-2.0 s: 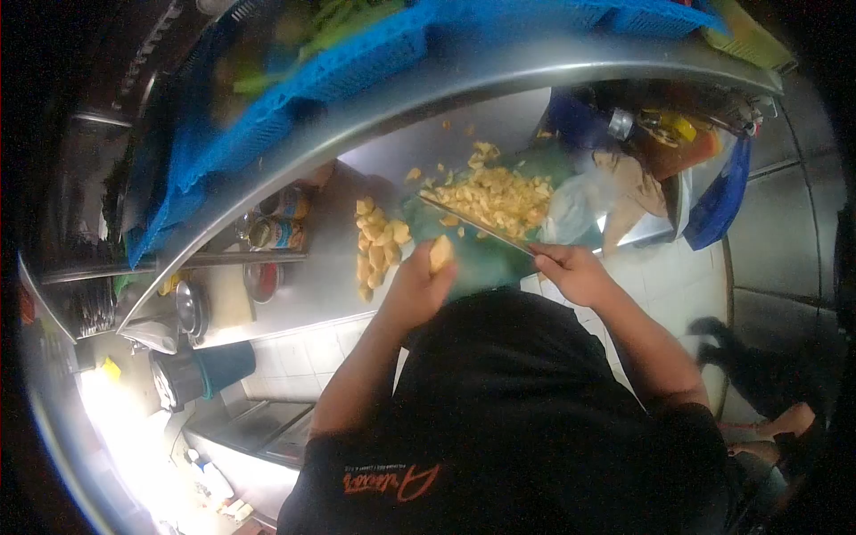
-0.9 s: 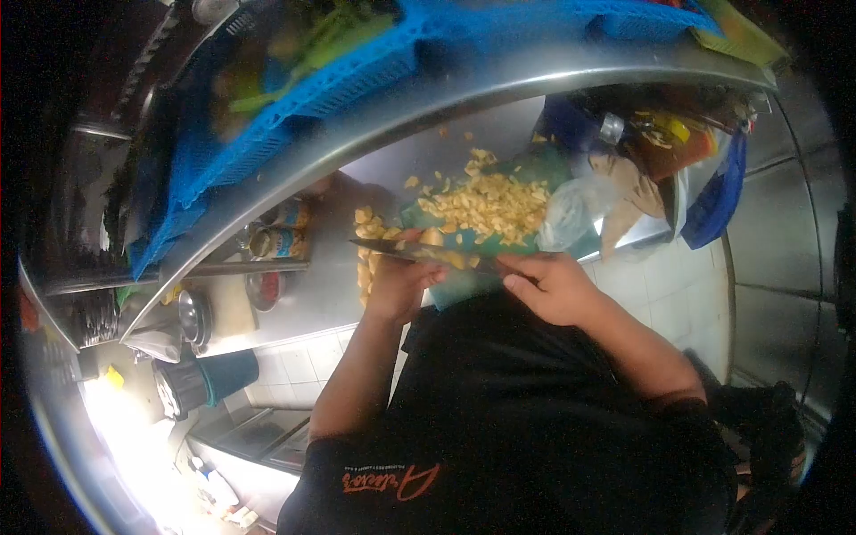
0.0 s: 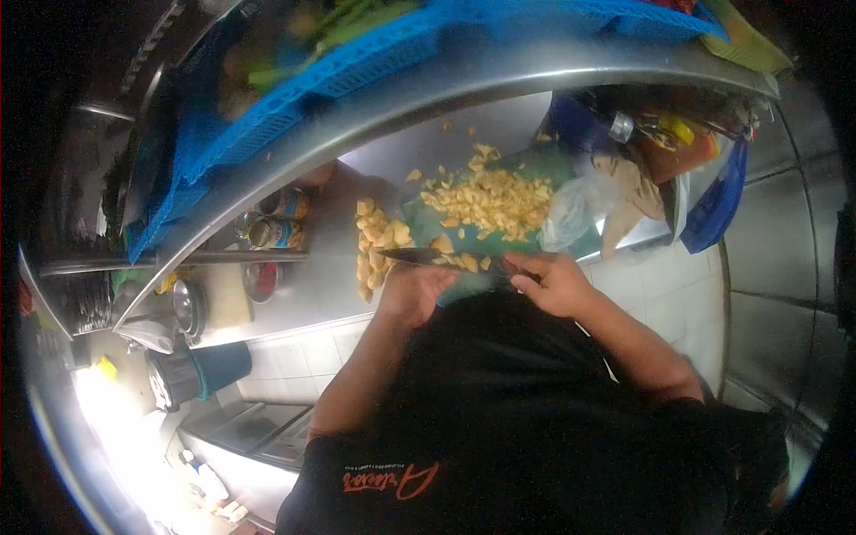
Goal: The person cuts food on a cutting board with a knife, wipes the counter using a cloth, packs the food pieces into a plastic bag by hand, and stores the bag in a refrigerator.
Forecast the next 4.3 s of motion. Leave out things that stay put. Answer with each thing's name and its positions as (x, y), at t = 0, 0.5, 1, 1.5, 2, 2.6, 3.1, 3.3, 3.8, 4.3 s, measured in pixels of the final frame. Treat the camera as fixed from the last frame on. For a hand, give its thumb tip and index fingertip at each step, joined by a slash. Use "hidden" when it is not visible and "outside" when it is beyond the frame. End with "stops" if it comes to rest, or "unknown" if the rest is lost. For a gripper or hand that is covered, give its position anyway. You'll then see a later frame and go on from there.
large kitchen knife: (457, 262) (478, 246) (486, 227) (480, 234) (480, 230) (482, 239) (494, 233) (446, 248) (477, 237) (484, 223)
left hand: (425, 260)/(438, 250) (431, 256)/(431, 245) (436, 251)/(437, 245) (439, 262)/(432, 251) (430, 258)/(430, 245) (435, 259)/(437, 244) (439, 266)/(429, 252) (444, 261)/(430, 252) (442, 252)/(427, 235) (436, 248)/(425, 230)
right hand: (515, 278)/(509, 257) (519, 271)/(520, 254) (529, 257)/(527, 247) (528, 260)/(527, 252) (532, 262)/(526, 253) (532, 268)/(524, 256) (539, 262)/(535, 255) (511, 278)/(507, 264) (530, 268)/(526, 255) (541, 260)/(538, 246)

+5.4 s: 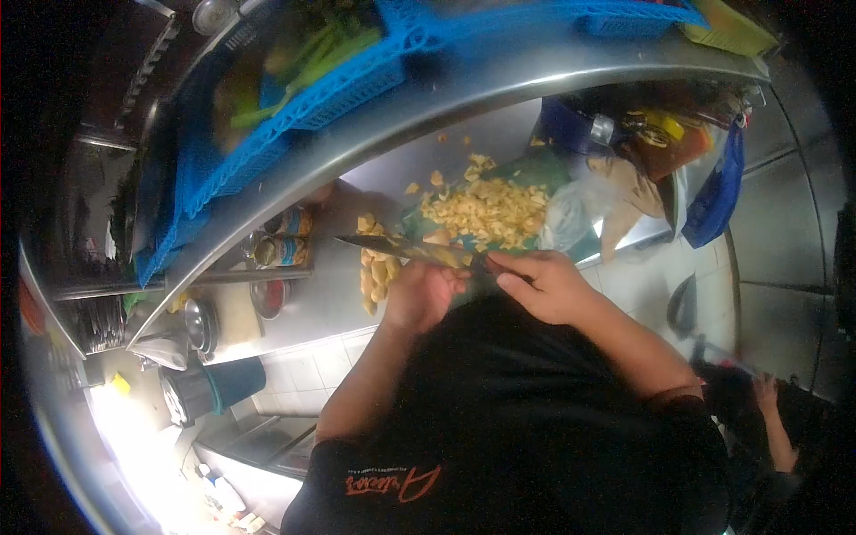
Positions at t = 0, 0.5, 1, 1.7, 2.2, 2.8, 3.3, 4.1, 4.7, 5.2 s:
large kitchen knife: (431, 254) (473, 238) (472, 238) (499, 238) (622, 226) (615, 265) (593, 238) (483, 231) (473, 240) (474, 229)
large knobby ginger piece: (436, 242) (435, 255) (429, 254) (413, 271) (413, 271) (413, 271) (413, 271) hidden hidden hidden
left hand: (423, 258)/(445, 234) (424, 252)/(443, 249) (416, 254)/(435, 246) (498, 272)/(494, 230) (424, 204)/(409, 181) (368, 150)/(363, 147) (462, 222)/(460, 214) (475, 237)/(479, 227) (468, 255)/(468, 243) (458, 240)/(453, 223)
right hand: (506, 281)/(499, 257) (518, 265)/(518, 248) (519, 266)/(518, 249) (537, 263)/(542, 248) (653, 278)/(659, 264) (640, 311)/(648, 299) (620, 285)/(624, 273) (540, 276)/(536, 260) (507, 261)/(505, 258) (526, 262)/(522, 255)

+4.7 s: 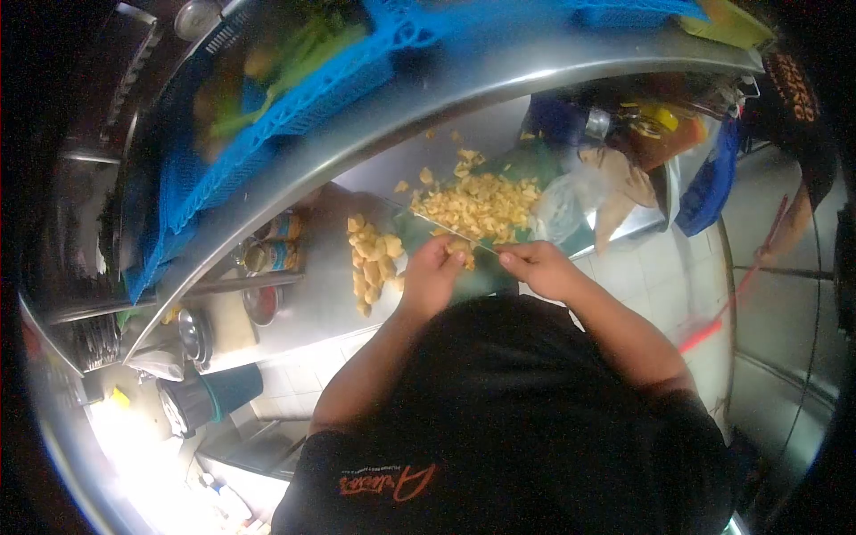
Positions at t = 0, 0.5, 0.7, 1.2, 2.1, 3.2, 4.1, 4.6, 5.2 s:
large kitchen knife: (465, 238) (466, 227) (451, 247) (479, 234) (473, 244) (479, 247) (467, 233) (452, 247) (449, 250)
small ginger piece: (457, 249) (447, 235) (443, 232) (436, 242) (436, 255) (429, 250) (439, 254) (438, 242) (430, 235)
left hand: (462, 253)/(461, 241) (451, 239)/(445, 221) (454, 245)/(449, 230) (439, 253)/(444, 247) (439, 269)/(435, 248) (433, 261)/(426, 248) (441, 267)/(435, 260) (436, 246)/(436, 232) (436, 252)/(433, 238)
right hand: (501, 259)/(499, 254) (521, 259)/(516, 251) (511, 270)/(508, 248) (528, 263)/(530, 249) (518, 268)/(518, 256) (530, 271)/(529, 260) (520, 257)/(519, 249) (512, 273)/(508, 260) (510, 277)/(505, 265)

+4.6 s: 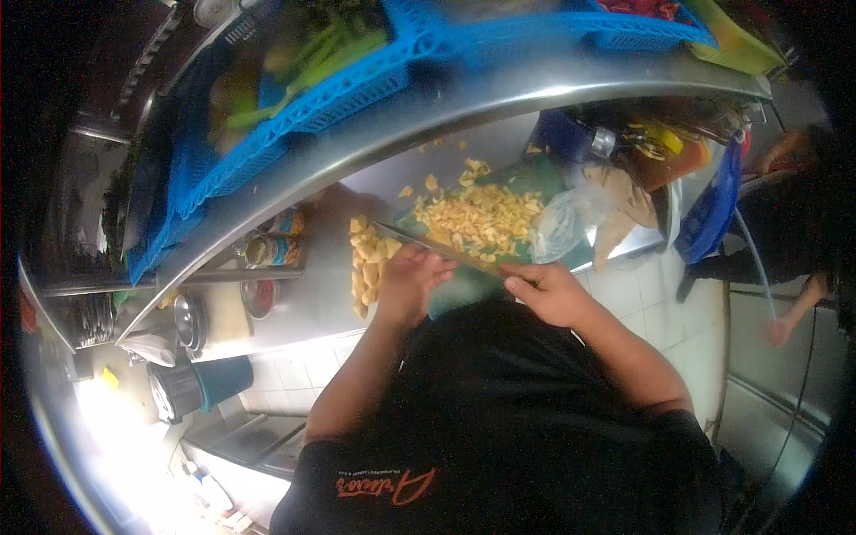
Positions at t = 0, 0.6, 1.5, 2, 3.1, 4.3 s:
large kitchen knife: (452, 254) (449, 257) (438, 271) (439, 260) (467, 254) (472, 245)
left hand: (437, 253)/(437, 239) (436, 258)/(435, 245) (445, 281)/(448, 297) (439, 264)/(449, 266) (428, 261)/(437, 257) (433, 261)/(444, 257)

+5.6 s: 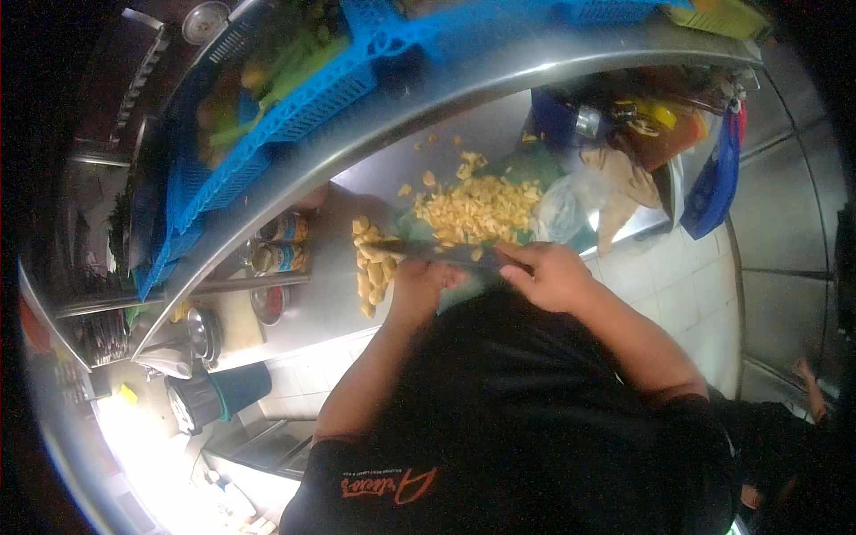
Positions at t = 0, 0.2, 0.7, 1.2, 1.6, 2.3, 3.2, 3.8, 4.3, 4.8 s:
large kitchen knife: (449, 254) (473, 235) (455, 243) (462, 236) (503, 227) (505, 235) (489, 258) (482, 254) (476, 246) (475, 250)
small ginger piece: (440, 250) (444, 247) (438, 249) (430, 247) (368, 261) hidden hidden hidden hidden hidden
left hand: (443, 255)/(450, 251) (440, 255)/(444, 252) (437, 256)/(441, 249) (422, 258)/(429, 248) (375, 268)/(370, 256) (442, 242)/(440, 233) (441, 256)/(437, 246) (455, 246)/(449, 245) stops
right hand: (508, 269)/(508, 252) (523, 264)/(520, 254) (512, 271)/(508, 254) (517, 268)/(515, 252) (544, 251)/(543, 239) (541, 264)/(542, 251) (543, 290)/(542, 283) (531, 284)/(532, 278) (524, 280)/(522, 269) (531, 278)/(528, 271)

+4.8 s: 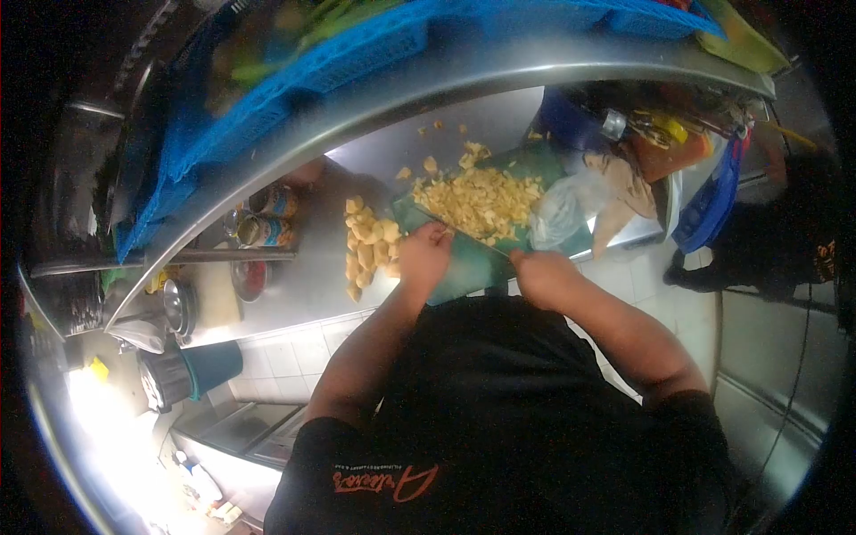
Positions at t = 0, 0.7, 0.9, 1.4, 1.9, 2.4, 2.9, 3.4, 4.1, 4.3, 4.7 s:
large kitchen knife: (473, 239) (473, 241) (467, 243) (474, 245) (468, 253) (456, 247) (481, 248) (468, 243) (477, 239) (500, 231) (504, 236)
peeled ginger piece: (445, 234) (442, 238) (442, 238) (438, 242) (438, 245) (437, 246) (436, 244) (443, 244) (441, 246) (426, 235) hidden
left hand: (447, 236)/(442, 229) (437, 242)/(435, 234) (438, 242)/(437, 236) (436, 247)/(437, 238) (438, 250)/(431, 244) (436, 252)/(432, 244) (435, 250)/(431, 241) (442, 251)/(439, 241) (443, 247)/(439, 240) (427, 240)/(423, 233) (403, 241)/(398, 224)
right hand: (528, 273)/(525, 266) (524, 280)/(521, 267) (522, 279)/(519, 271) (521, 282)/(519, 268) (524, 285)/(518, 273) (511, 283)/(505, 273) (534, 282)/(527, 271) (521, 278)/(516, 268) (520, 274)/(519, 263) (543, 268)/(537, 252) (558, 272)/(551, 247)

